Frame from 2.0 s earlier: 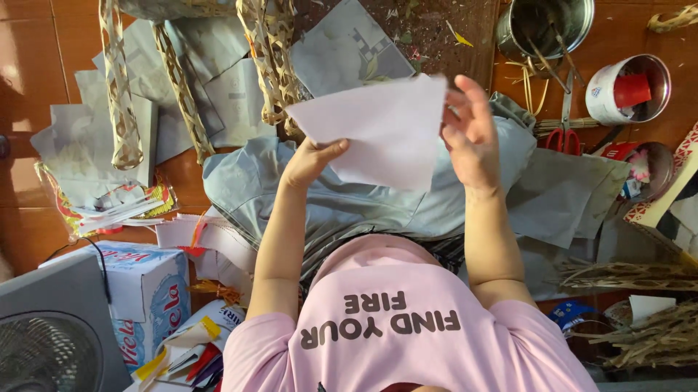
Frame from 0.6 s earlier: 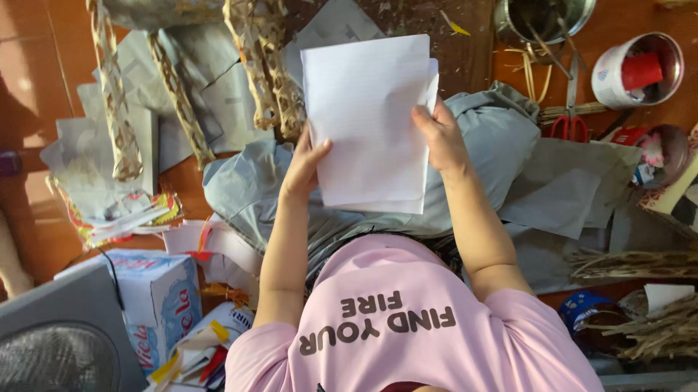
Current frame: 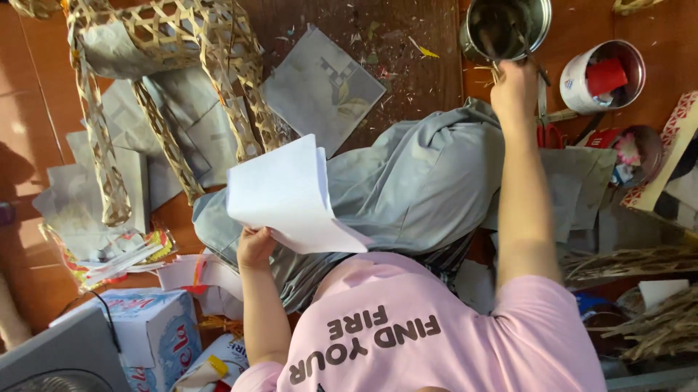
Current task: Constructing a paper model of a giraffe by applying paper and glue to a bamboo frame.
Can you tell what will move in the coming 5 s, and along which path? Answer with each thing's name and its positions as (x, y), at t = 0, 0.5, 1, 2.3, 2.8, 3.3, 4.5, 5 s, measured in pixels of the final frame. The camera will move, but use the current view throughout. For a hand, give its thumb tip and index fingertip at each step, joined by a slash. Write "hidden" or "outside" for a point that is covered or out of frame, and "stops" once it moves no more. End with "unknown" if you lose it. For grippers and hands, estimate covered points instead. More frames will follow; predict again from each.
white paper sheets: (288, 198) (247, 203) (253, 211) (251, 204) (259, 203) (254, 201) (318, 207) (241, 134)
wooden glue brush stick: (493, 60) (377, 97) (269, 130) (283, 121) (333, 92) (348, 86) (443, 111) hidden
left hand: (267, 227)/(264, 206) (236, 238)/(234, 218) (239, 240)/(239, 221) (238, 235)/(237, 215) (241, 233)/(240, 213) (241, 232)/(241, 214) (297, 231)/(297, 226) (211, 138)/(211, 127)
right hand: (505, 72)/(500, 60) (422, 107)/(411, 93) (325, 134)/(309, 124) (331, 123)/(321, 115) (372, 108)/(370, 100) (388, 96)/(387, 94) (322, 171)/(307, 157) (242, 85)/(241, 81)

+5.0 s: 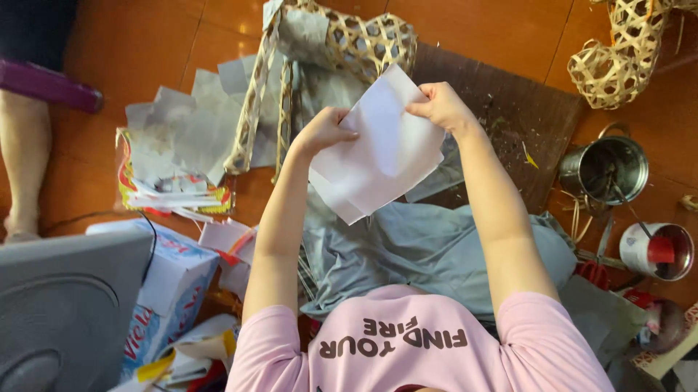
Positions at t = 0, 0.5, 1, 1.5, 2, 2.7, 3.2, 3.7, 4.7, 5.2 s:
white paper sheets: (380, 145) (371, 126) (366, 134) (352, 135) (358, 122) (364, 103) (375, 107) (372, 136) (381, 135) (385, 139)
woven bamboo giraffe frame: (333, 46) (333, 46) (333, 46) (331, 35) (331, 38) (327, 38) (336, 51) (332, 65) (337, 59) (330, 62)
left hand: (357, 135)/(360, 126) (358, 102)/(355, 91) (356, 104)/(358, 76) (355, 107)/(361, 80) (346, 96)/(351, 70) (378, 105)/(363, 83) (383, 120)/(364, 82) (385, 116)/(381, 102) (391, 113)/(391, 99) (385, 114)/(385, 100)
right hand: (407, 108)/(406, 105) (406, 77)/(414, 75) (364, 72)/(380, 42) (356, 88)/(389, 67) (361, 89)/(381, 77) (391, 84)/(365, 86) (395, 98)/(375, 106) (392, 133)/(367, 127) (379, 151)/(363, 147) (376, 182)/(370, 178)

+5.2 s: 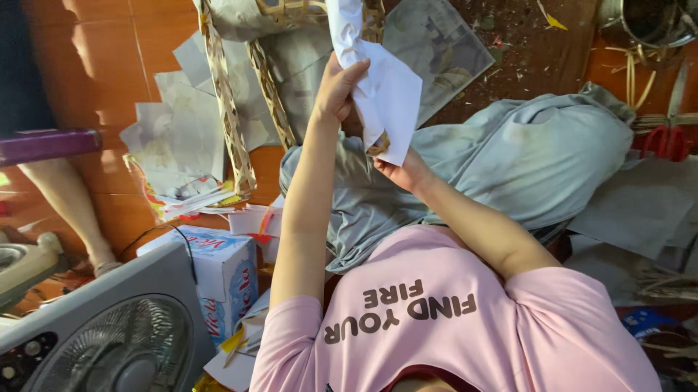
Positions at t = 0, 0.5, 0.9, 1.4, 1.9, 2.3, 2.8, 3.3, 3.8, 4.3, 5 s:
white paper sheets: (380, 87) (371, 92) (372, 93) (358, 51) (355, 66) (361, 87) (359, 85) (354, 84) (351, 86) (341, 61) (339, 35)
woven bamboo giraffe frame: (289, 16) (285, 16) (284, 25) (258, 78) (260, 84) (262, 90) (264, 92) (260, 89) (259, 89) (266, 4) outside
grey printed paper sheet: (436, 52) (436, 52) (436, 52) (436, 52) (436, 52) (436, 52) (436, 52) (436, 52) (436, 52) (395, 24) (294, 110)
left hand: (367, 61)/(362, 42) (363, 63)/(359, 46) (364, 67)/(362, 53) (370, 96)/(389, 92) (342, 92)/(367, 84) (348, 87)/(373, 95) (349, 88)/(376, 85) (344, 91)/(368, 96) (339, 85)/(366, 91) (335, 93)/(362, 98) (341, 83)/(366, 85)
right hand: (387, 138)/(380, 136) (399, 95)/(388, 86) (396, 81)/(376, 76) (353, 81)/(365, 48) (336, 122)/(342, 95) (381, 135)/(375, 134) (370, 139)/(372, 151) (373, 150)/(374, 150) (415, 118)/(399, 108) (427, 40)/(426, 38) (313, 16)/(312, 14)

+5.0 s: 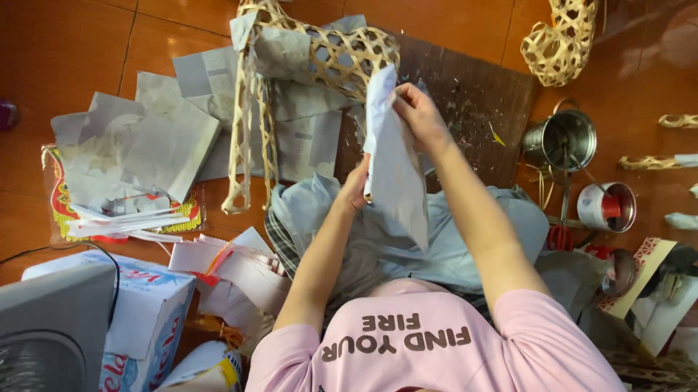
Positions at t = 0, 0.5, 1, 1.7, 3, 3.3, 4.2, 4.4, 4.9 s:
white paper sheets: (376, 114) hidden hidden hidden hidden hidden (361, 192) (368, 187) (361, 190)
woven bamboo giraffe frame: (318, 60) (317, 43) (310, 38) (312, 46) (325, 55) (323, 52) (326, 58) (332, 51) (324, 45)
grey printed paper sheet: (398, 169) (358, 109) (355, 105) (357, 110) (364, 117) (380, 110) (380, 125) (387, 119) (383, 114)
left hand: (367, 151)/(387, 158) (375, 145)/(395, 155) (370, 142)/(390, 156) (368, 155)/(388, 166) (392, 109)/(371, 83) (393, 113)/(361, 83) (387, 110)/(383, 109) (391, 107)/(388, 107) (379, 106)/(378, 111)
right hand: (392, 99)/(391, 97) (389, 38)/(394, 36) (381, 74)/(386, 70) (392, 51)/(400, 31) (381, 105)/(361, 101) (396, 107)/(366, 103) (383, 124)/(382, 116) (391, 111)/(389, 113) (466, 108)/(469, 104)

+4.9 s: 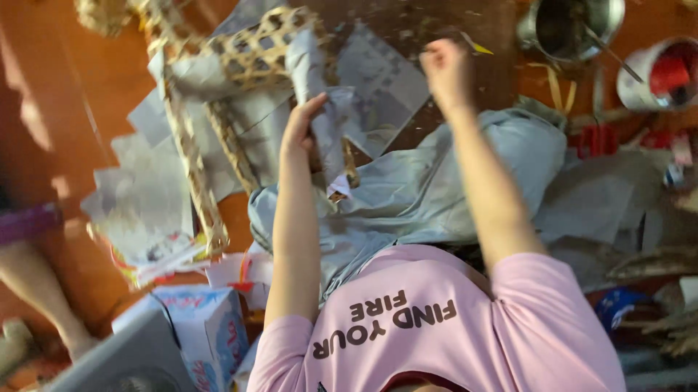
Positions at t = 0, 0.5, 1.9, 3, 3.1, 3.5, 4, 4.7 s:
white paper sheets: (338, 187) (335, 187) (333, 187) (329, 181) (328, 179) (278, 159) hidden hidden
woven bamboo giraffe frame: (240, 63) (253, 68) (195, 89) (252, 79) (253, 76) (216, 64) (166, 190) (166, 190)
wooden glue brush stick: hidden (535, 52) (436, 126) (550, 43) (543, 58) (506, 79) (493, 68) (393, 125)
grey printed paper sheet: (322, 109) (321, 112) (298, 117) (311, 111) (311, 108) (264, 92) (243, 133) (243, 133)
left hand: (324, 97)/(329, 99) (314, 96)/(322, 97) (292, 98)/(313, 89) (312, 164)/(324, 157) (317, 169)/(326, 162) (248, 159)/(278, 148) (354, 153)/(331, 154) (355, 156)/(337, 156)
right hand: (426, 53)/(429, 47) (548, 74)/(553, 61) (460, 161)/(449, 149) (555, 72)/(554, 65) (550, 62)/(548, 59) (485, 102)/(498, 87) (479, 101)/(475, 103) (436, 133)/(422, 124)

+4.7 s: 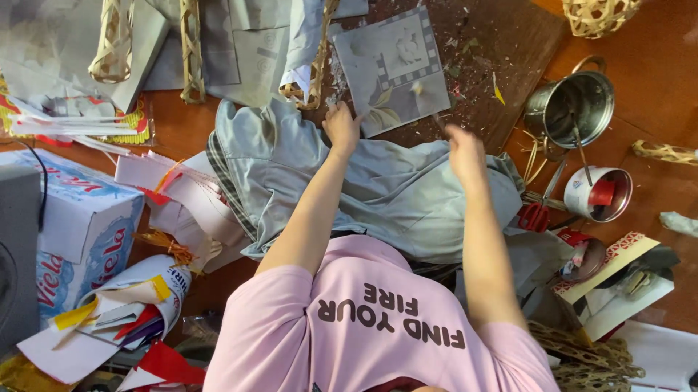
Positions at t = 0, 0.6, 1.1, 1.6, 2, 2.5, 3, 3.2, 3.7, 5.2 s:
wooden glue brush stick: (430, 109) (404, 111) (469, 110) (433, 68) (437, 43) (449, 58) (476, 127) (593, 108) (563, 136) hidden
grey paper sheet with filmstrip print: (393, 72) (393, 72) (393, 72) (393, 72) (393, 72) (393, 72) (393, 72) (393, 62) (391, 58) (519, 133)
left hand: (361, 117)/(344, 107) (364, 138)/(352, 109) (369, 129)/(350, 109) (370, 128)/(350, 107) (369, 129)/(349, 108) (371, 128)/(352, 107) (369, 125)/(350, 107) (374, 126)/(349, 106) (379, 105)/(355, 98) (149, 58)/(113, 46)
right hand: (453, 139)/(448, 123) (439, 119)/(432, 112) (490, 133)/(484, 123) (451, 104)/(445, 91) (446, 81)/(443, 66) (463, 85)/(461, 78) (499, 144)/(501, 139) (575, 149)/(572, 154) (400, 95)/(399, 94) (593, 173)/(599, 170)

